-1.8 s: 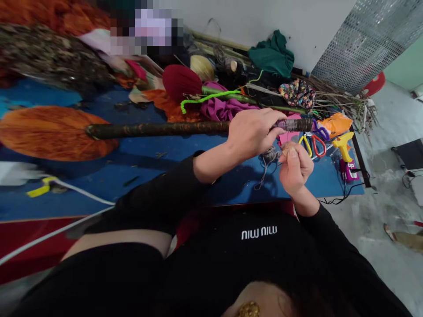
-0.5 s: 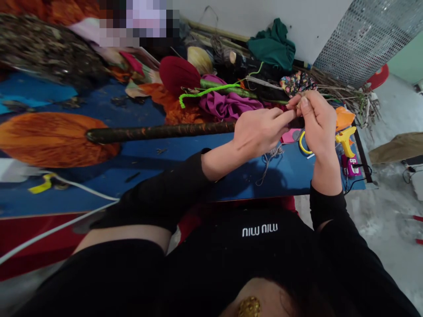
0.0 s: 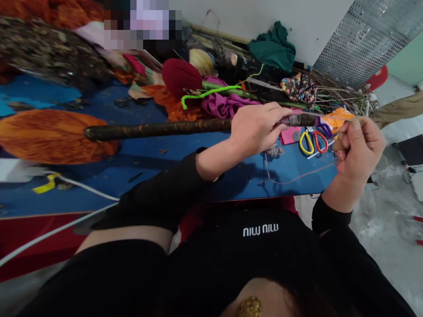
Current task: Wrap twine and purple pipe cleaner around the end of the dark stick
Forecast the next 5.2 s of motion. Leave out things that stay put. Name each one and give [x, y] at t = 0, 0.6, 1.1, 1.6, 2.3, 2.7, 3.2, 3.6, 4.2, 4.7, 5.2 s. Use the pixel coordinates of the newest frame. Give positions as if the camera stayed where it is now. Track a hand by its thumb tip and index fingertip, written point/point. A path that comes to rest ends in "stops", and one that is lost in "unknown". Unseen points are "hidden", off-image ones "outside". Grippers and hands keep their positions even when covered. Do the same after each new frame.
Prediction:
right hand: [351, 117]/[341, 132] [285, 131]/[283, 133] [315, 136]/[295, 146] [293, 146]/[279, 155] [309, 105]/[298, 124] [304, 100]/[293, 117] [330, 114]/[321, 132] [330, 101]/[328, 116] [295, 139]/[288, 143] [298, 142]/[286, 153] [285, 150]/[275, 159]

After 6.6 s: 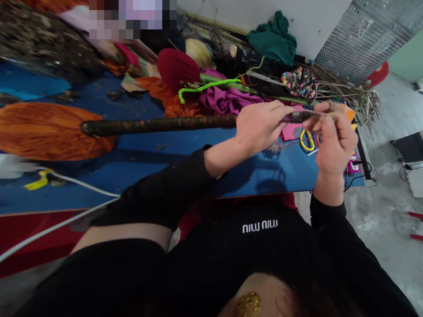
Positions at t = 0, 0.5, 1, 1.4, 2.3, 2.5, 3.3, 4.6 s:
right hand: [323, 116]/[312, 130] [319, 106]/[318, 114] [297, 140]/[287, 139] [299, 135]/[285, 149] [323, 107]/[307, 125] [317, 99]/[303, 117] [310, 110]/[304, 124] [311, 133]/[292, 142]

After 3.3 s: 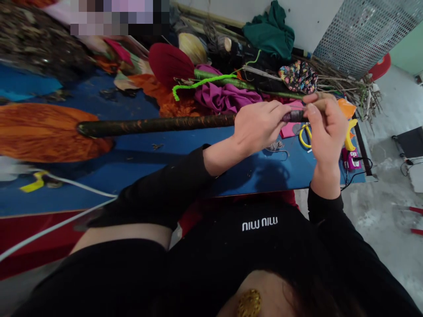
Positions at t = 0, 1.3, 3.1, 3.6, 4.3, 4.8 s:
dark stick with orange fabric leaf and purple loop: [182, 123] [178, 117] [181, 123] [179, 120] [175, 117] [177, 116]
right hand: [309, 105]/[303, 120] [310, 129]/[291, 139] [302, 90]/[291, 105] [328, 117]/[321, 133] [282, 123]/[280, 131] [309, 126]/[292, 139]

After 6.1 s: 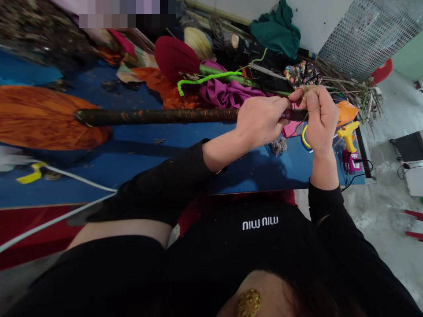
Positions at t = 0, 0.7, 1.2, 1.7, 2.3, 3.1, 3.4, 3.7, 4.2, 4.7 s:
tangled grey twine: [278, 146] [279, 145] [279, 139] [279, 139] [278, 140] [278, 141] [278, 141] [276, 142] [283, 136] [284, 135]
left hand: [282, 119]/[285, 112] [285, 119]/[291, 113] [286, 121]/[291, 112] [285, 118]/[294, 109] [284, 117]/[292, 109] [283, 118]/[289, 111] [284, 119]/[289, 112] [283, 121]/[288, 114] [283, 123]/[291, 112] [286, 122]/[293, 115]
right hand: [312, 90]/[300, 110] [310, 95]/[298, 112] [344, 95]/[339, 113] unknown

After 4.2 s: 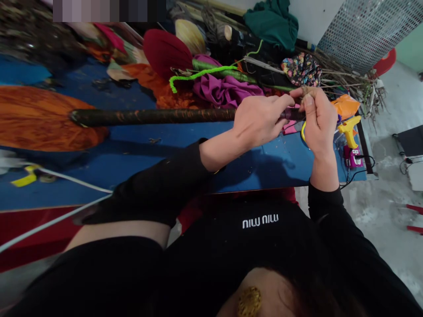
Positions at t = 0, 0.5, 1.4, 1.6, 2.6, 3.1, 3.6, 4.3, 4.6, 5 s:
dark stick with orange fabric leaf and purple loop: [179, 115] [180, 116] [177, 109] [175, 108] [173, 108] [176, 111] [180, 111] [182, 113] stops
tangled grey twine: [282, 132] [283, 131] [303, 161] [299, 159] [293, 159] [291, 135] [292, 129] [300, 155] stops
left hand: [282, 119]/[290, 107] [284, 117]/[292, 111] [282, 111]/[292, 102] [282, 111]/[292, 101] [280, 108]/[289, 99] [280, 112]/[285, 102] [285, 113]/[283, 103] [283, 119]/[284, 111] stops
right hand: [308, 94]/[290, 98] [305, 92]/[290, 101] [303, 108]/[306, 118] [291, 112]/[292, 122] [298, 132]/[291, 136] [310, 125]/[299, 137] [304, 126]/[293, 135] [319, 69]/[313, 96] [318, 77]/[308, 97] [309, 73]/[304, 98]

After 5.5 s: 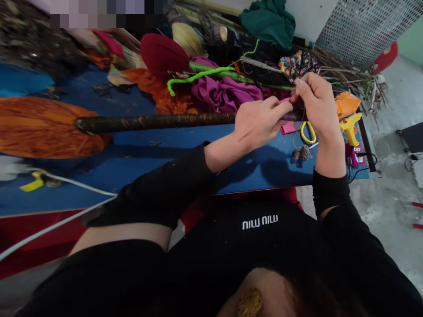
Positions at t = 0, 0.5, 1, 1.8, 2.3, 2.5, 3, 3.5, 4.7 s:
dark stick with orange fabric leaf and purple loop: [182, 121] [182, 122] [183, 121] [176, 117] [174, 111] [175, 112] [171, 108] [173, 109] [176, 116]
tangled grey twine: [301, 154] [301, 155] [301, 154] [304, 157] [299, 162] [297, 164] [297, 164] [297, 164] [290, 160]
left hand: [283, 119]/[288, 110] [284, 118]/[289, 111] [283, 118]/[289, 112] [282, 115]/[287, 106] [280, 108]/[287, 99] [279, 107]/[287, 98] [280, 101]/[286, 92] [280, 105]/[286, 94] [281, 111]/[285, 89]
right hand: [287, 75]/[296, 97] [281, 74]/[293, 94] [287, 80]/[292, 96] [331, 87]/[332, 89] unknown

